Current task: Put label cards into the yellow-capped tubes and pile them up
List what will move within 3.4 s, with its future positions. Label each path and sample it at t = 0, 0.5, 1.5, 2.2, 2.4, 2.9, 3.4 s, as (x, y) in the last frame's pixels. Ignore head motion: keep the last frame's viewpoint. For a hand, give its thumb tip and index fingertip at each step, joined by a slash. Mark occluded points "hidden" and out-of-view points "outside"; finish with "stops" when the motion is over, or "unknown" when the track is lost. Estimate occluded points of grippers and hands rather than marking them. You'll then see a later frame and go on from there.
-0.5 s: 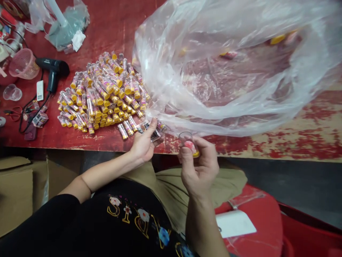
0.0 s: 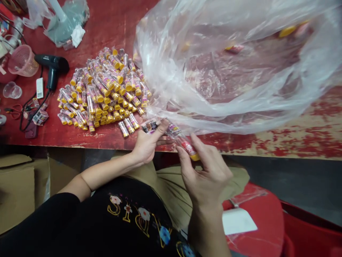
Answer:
stack of label cards: (151, 127) (154, 132) (154, 140) (140, 134) (138, 128) (141, 136) (127, 137)
yellow-capped tube: (186, 146) (186, 145) (171, 144) (163, 143) (162, 142) (165, 142) (148, 144)
left hand: (176, 121)/(165, 122) (182, 139)/(174, 129) (172, 139)/(167, 143) (161, 130)/(158, 128) (151, 120)/(149, 123) (164, 134)/(159, 126) (145, 132)/(143, 130)
right hand: (177, 151)/(186, 135) (183, 147)/(184, 140) (173, 154)/(176, 141) (168, 151)/(171, 146) (171, 150)/(173, 146) (169, 150)/(173, 144) (155, 149)/(155, 146)

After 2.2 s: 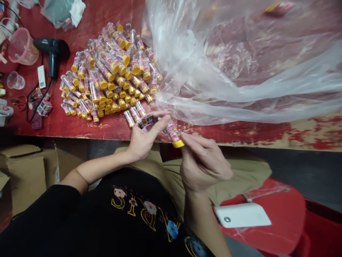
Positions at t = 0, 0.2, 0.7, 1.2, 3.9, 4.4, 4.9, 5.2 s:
clear plastic bag: (248, 51) (248, 51) (248, 51) (248, 51) (312, 1) outside outside outside
stack of label cards: (147, 123) (144, 117) (148, 125) (133, 127) (116, 127) (132, 111) (202, 53) (197, 79)
yellow-capped tube: (173, 133) (172, 131) (176, 132) (157, 134) (139, 109) stops
left hand: (172, 118)/(167, 115) (160, 107)/(158, 110) (176, 122)/(169, 114) (153, 121)/(150, 118) (126, 115)/(127, 124) (143, 102)/(145, 112) (220, 18)/(233, 28) (235, 58)/(224, 73)
right hand: (179, 141)/(184, 135) (182, 140)/(186, 136) (180, 140)/(186, 133) (164, 140)/(164, 136) outside unknown

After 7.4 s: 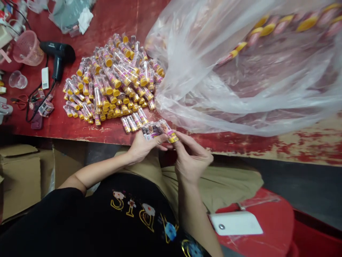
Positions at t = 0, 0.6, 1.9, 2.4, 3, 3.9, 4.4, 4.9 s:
stack of label cards: (152, 131) (131, 133) (164, 118) (164, 120) (167, 125) (165, 124) (168, 130) (155, 131)
yellow-capped tube: (168, 131) (152, 115) stops
yellow-capped tube: hidden hidden (201, 128) (212, 138) (219, 144) (214, 151) (198, 140) (176, 137)
left hand: (171, 136)/(163, 131) (141, 131)/(141, 131) (182, 113)/(175, 117) (186, 110)/(169, 119) (190, 124)/(178, 125) (194, 121)/(177, 127) (200, 135)/(182, 140) (182, 139)/(170, 138)
right hand: (173, 138)/(175, 132) (172, 129)/(171, 121) (183, 123)/(188, 123) (197, 136)/(209, 118) (192, 133)/(194, 129) (198, 151)/(215, 142) (193, 153)/(213, 138) (180, 146)/(186, 137)

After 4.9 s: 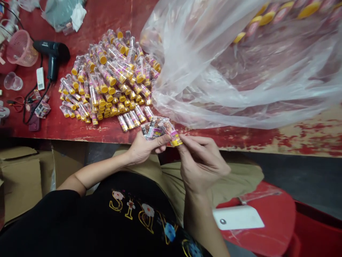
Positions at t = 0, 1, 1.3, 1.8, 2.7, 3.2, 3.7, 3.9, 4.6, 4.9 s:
stack of label cards: (152, 128) (148, 104) (157, 112) (157, 119) (159, 121) (165, 130) (155, 128) (149, 129) (143, 127) (156, 106)
yellow-capped tube: (172, 133) hidden hidden (151, 111) stops
yellow-capped tube: hidden (267, 29) (204, 121) (208, 125) (203, 138) (190, 136) (174, 131) (165, 129) (157, 110) (157, 110)
left hand: (178, 136)/(167, 135) (168, 101)/(160, 100) (177, 107)/(171, 105) (176, 108)/(169, 107) (192, 122)/(176, 119) (199, 146)/(187, 137) (183, 140)/(173, 133) (173, 135)/(165, 130) (156, 121)/(154, 124) (168, 99)/(171, 98)
right hand: (177, 143)/(183, 134) (215, 60)/(217, 61) (175, 113)/(179, 115) (193, 129)/(204, 113) (196, 146)/(215, 131) (193, 149)/(206, 133) (181, 139)/(186, 128) (174, 137)/(175, 127) unknown

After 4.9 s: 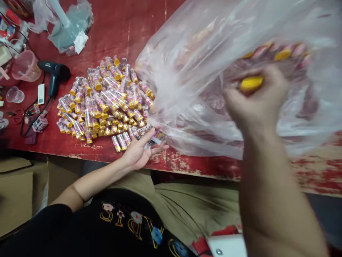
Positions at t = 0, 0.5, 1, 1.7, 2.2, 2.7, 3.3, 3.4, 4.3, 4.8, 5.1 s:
stack of label cards: (146, 134) (145, 149) (149, 153) (148, 159) (155, 169) (154, 166) (144, 157) (136, 157) (147, 149) (153, 141) (151, 148)
yellow-capped tube: (250, 84) (182, 163) (194, 189) (171, 181) (181, 180) (176, 173) (178, 158) (180, 154) (158, 138) stops
yellow-capped tube: hidden hidden hidden hidden hidden hidden hidden hidden hidden (189, 156) (194, 164)
left hand: (157, 129)/(160, 129) (168, 144)/(157, 141) (169, 149)/(159, 149) (174, 168)/(164, 150) (186, 182)/(175, 170) (183, 180)/(174, 167) (159, 156)/(161, 157) (147, 152)/(152, 156) (158, 140)/(156, 140) (169, 139)/(165, 138) (169, 148)/(160, 141)
right hand: (205, 99)/(207, 99) (180, 156)/(176, 150) (192, 182)/(213, 172) (175, 186)/(183, 183) (180, 179)/(188, 171) (178, 172)/(183, 166) (182, 160)/(185, 154) (183, 156)/(186, 151) (271, 11)/(257, 29) (166, 148)/(168, 148) (171, 150)/(170, 154)

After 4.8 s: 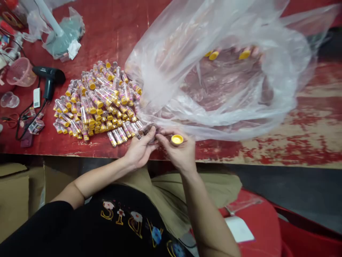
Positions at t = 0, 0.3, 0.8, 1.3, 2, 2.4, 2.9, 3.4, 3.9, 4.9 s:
stack of label cards: (146, 131) (144, 137) (145, 136) (147, 137) (146, 140) (145, 141) (143, 141) (144, 142) (143, 142) (146, 149)
yellow-capped tube: (177, 141) (181, 146) (185, 141) (184, 155) (175, 159) (187, 163) (174, 160) (171, 162) (168, 161) (173, 164)
left hand: (159, 127)/(156, 128) (159, 134)/(152, 131) (158, 133)/(154, 125) (157, 138)/(154, 123) (158, 134)/(152, 125) (154, 134)/(152, 132) (163, 137)/(155, 128) (157, 135)/(156, 131) (165, 142)/(157, 135) (166, 151)/(162, 146)
right hand: (157, 136)/(159, 137) (161, 136)/(161, 142) (171, 139)/(170, 139) (177, 159)/(192, 152) (172, 164)/(184, 162) (177, 167)/(191, 162) (175, 172)/(185, 164) (170, 174)/(179, 171) (169, 175)/(174, 171) (172, 172)/(178, 168)

